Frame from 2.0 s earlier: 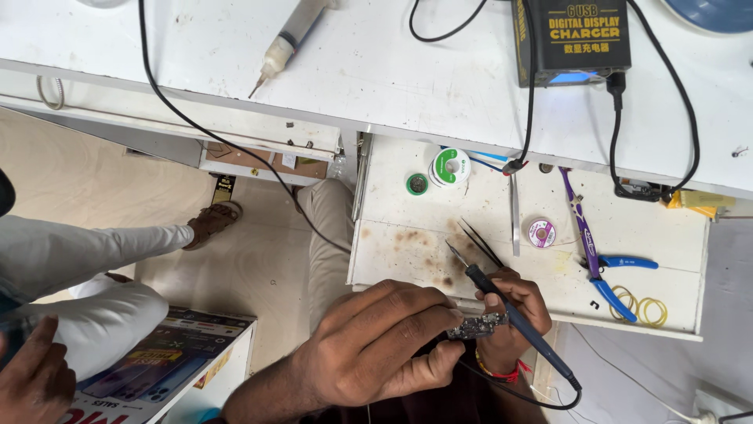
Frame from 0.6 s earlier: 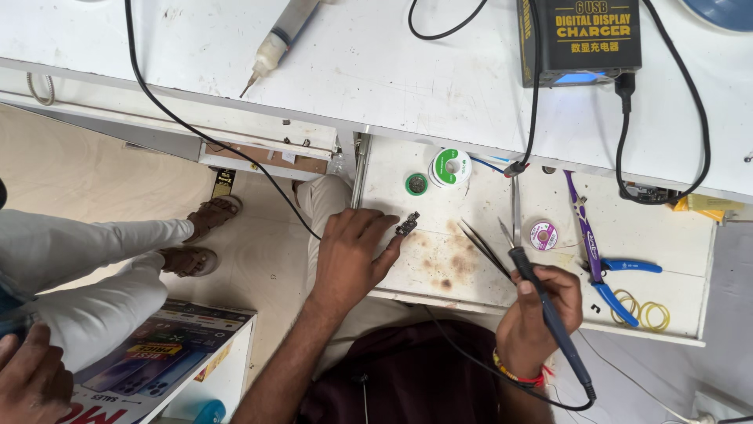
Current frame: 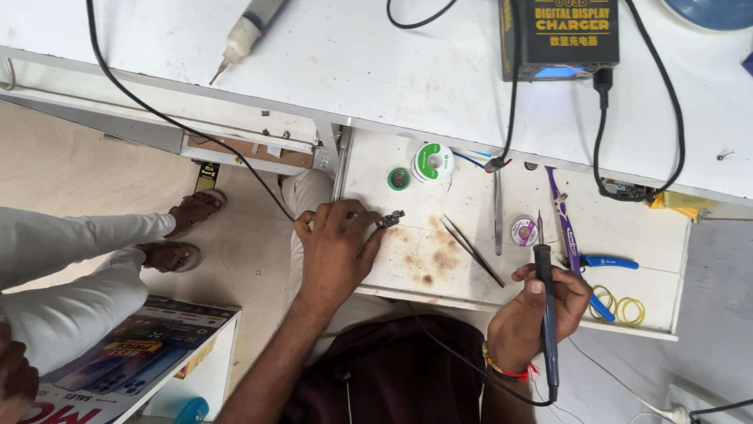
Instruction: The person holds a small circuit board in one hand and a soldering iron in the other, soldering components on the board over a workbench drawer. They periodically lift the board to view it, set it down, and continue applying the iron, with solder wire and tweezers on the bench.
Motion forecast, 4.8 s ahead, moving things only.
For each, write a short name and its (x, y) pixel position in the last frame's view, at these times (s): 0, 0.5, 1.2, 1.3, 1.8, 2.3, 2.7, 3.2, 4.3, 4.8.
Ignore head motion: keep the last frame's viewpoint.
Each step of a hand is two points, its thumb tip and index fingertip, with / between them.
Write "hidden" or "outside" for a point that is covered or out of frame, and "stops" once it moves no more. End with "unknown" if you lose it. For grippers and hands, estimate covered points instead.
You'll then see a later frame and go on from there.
dark blue soldering iron: (547, 304) (590, 324) (592, 355) (574, 339) (496, 289) (486, 280) (483, 273) (484, 280) (482, 267) (498, 285)
left hand: (381, 238)/(376, 219) (447, 265)/(465, 248) (449, 259)/(466, 249) (425, 259)/(440, 247) (297, 293)/(296, 271) (363, 203)/(345, 164) (336, 196)/(336, 165) (372, 254)/(379, 223) (366, 268)/(373, 220) (332, 264)/(336, 232)
right hand: (536, 280)/(554, 275) (583, 297)/(593, 296) (582, 330)/(595, 319) (560, 314)/(569, 297) (469, 285)/(479, 253) (459, 278)/(470, 247) (455, 272)/(465, 236) (454, 276)/(467, 244) (448, 265)/(464, 229) (471, 279)/(485, 250)

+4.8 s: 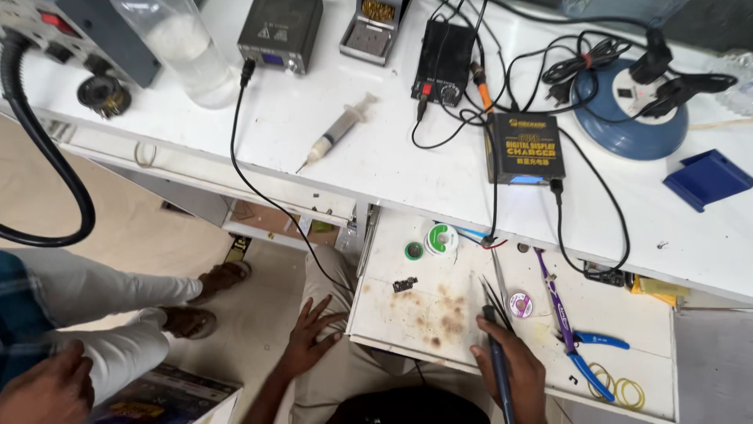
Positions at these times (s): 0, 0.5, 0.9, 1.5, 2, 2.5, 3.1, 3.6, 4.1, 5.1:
small black circuit board: (405, 284) (405, 284) (404, 286) (426, 316) (451, 344) (454, 345) (459, 354) (469, 359) stops
dark blue soldering iron: (497, 353) (495, 351) (482, 358) (486, 342) (486, 346) (486, 345) (484, 352) stops
left hand: (352, 325)/(358, 296) (358, 318)/(352, 300) (397, 304)/(392, 283) (409, 324)/(403, 306) (437, 354)/(424, 337) (445, 351)/(424, 347) (451, 360)/(433, 351) (461, 369)/(445, 357) (464, 364)/(452, 354) (455, 359)/(441, 358)
right hand: (473, 347)/(484, 321) (475, 329)/(483, 313) (458, 337)/(471, 324) (463, 323)/(475, 312) stops

